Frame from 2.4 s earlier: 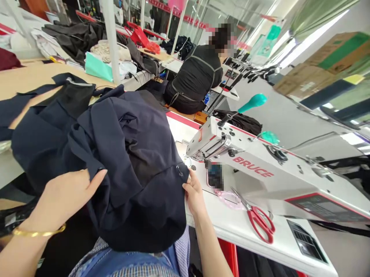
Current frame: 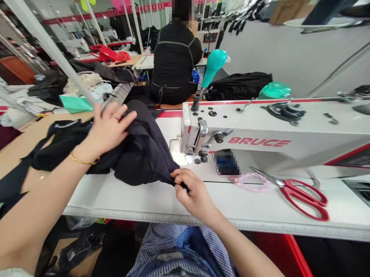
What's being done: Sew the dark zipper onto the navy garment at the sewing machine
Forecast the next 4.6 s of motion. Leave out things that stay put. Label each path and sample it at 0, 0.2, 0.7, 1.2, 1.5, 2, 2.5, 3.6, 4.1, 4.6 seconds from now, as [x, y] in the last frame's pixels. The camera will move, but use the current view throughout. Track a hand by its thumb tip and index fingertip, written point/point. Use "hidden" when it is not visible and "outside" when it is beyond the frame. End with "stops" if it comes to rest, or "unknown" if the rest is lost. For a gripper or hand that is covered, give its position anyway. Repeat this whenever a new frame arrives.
navy garment: [133, 148] [131, 142] [132, 140] [133, 149] [132, 148] [135, 143] [140, 139] [142, 138] [147, 136] [145, 138]
left hand: [129, 138]/[134, 133] [153, 156]/[162, 152] [164, 163]/[167, 168] [179, 177]/[177, 181] [180, 176]/[178, 178] unknown
right hand: [179, 186]/[176, 190] [188, 185]/[189, 188] [178, 182]/[176, 171] [163, 214]/[155, 213] [182, 195]/[178, 193] [183, 182]/[184, 182] [183, 176]/[184, 171] [183, 180]/[183, 174] [184, 176]/[187, 174] [185, 176]/[187, 173]

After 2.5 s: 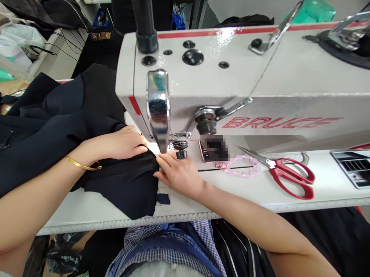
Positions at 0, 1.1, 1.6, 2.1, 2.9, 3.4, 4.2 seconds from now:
navy garment: [72, 127] [79, 124] [88, 121] [82, 126] [83, 136] [86, 134] [84, 133]
right hand: [157, 171]/[160, 161] [158, 175]/[158, 166] [159, 169]/[163, 165] [160, 169]/[163, 165] [163, 165]/[162, 159] [165, 162]/[163, 158] [170, 161]/[165, 161]

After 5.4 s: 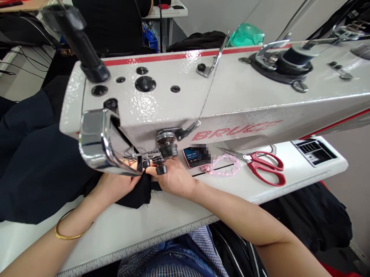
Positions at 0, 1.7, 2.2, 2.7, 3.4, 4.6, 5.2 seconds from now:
navy garment: [40, 165] [31, 151] [13, 180] [5, 234] [30, 219] [28, 205] [30, 206]
right hand: [156, 171]/[151, 173] [146, 169]/[154, 172] [111, 204]/[116, 169] [150, 214]/[129, 215] [144, 267]/[142, 268] [159, 251]/[146, 251] [171, 251]/[152, 252]

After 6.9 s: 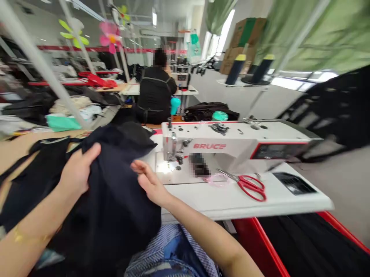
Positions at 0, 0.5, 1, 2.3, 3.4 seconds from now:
navy garment: [107, 192] [81, 148] [102, 189] [100, 178] [109, 182]
left hand: [104, 146]/[106, 149] outside [115, 163]/[110, 135] [125, 189]/[128, 189] [116, 190]/[107, 194]
right hand: [136, 180]/[133, 166] [109, 202]/[119, 179] [140, 167]/[137, 170] [135, 193]/[131, 187] [136, 184]/[145, 190]

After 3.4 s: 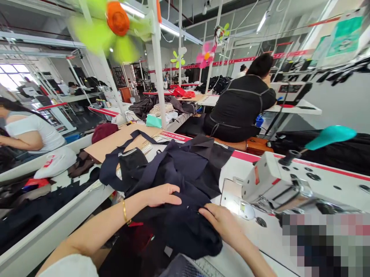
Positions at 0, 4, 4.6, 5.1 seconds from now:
navy garment: [176, 189] [170, 179] stops
left hand: [183, 203]/[172, 199] outside [222, 221]/[227, 226] outside

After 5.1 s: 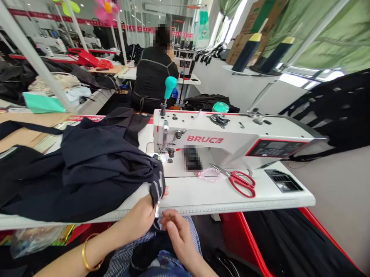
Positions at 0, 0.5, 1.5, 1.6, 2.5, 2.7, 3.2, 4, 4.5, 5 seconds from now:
navy garment: [90, 169] [90, 169] [90, 169] [92, 162] [101, 154] [102, 154] [102, 153] [108, 146] [104, 147] [100, 149]
dark zipper with fabric strip: [157, 206] [165, 225] [159, 197] [165, 191] [162, 183] [162, 184] [161, 185] [162, 185] [163, 186] [164, 188]
left hand: [161, 205]/[168, 191] [166, 247]/[181, 232] [151, 178]/[151, 183] [147, 166]/[152, 162] [153, 165]/[156, 163] [154, 165]/[158, 162] [154, 166]/[157, 165] [156, 159]/[153, 164] [158, 159]/[152, 164] [157, 166]/[158, 165]
right hand: [167, 224]/[161, 221] [164, 241]/[164, 253] [163, 193]/[157, 190] [167, 176]/[161, 171] [162, 169]/[158, 171] [162, 169]/[158, 171] [161, 168]/[159, 172] [165, 166]/[163, 169] stops

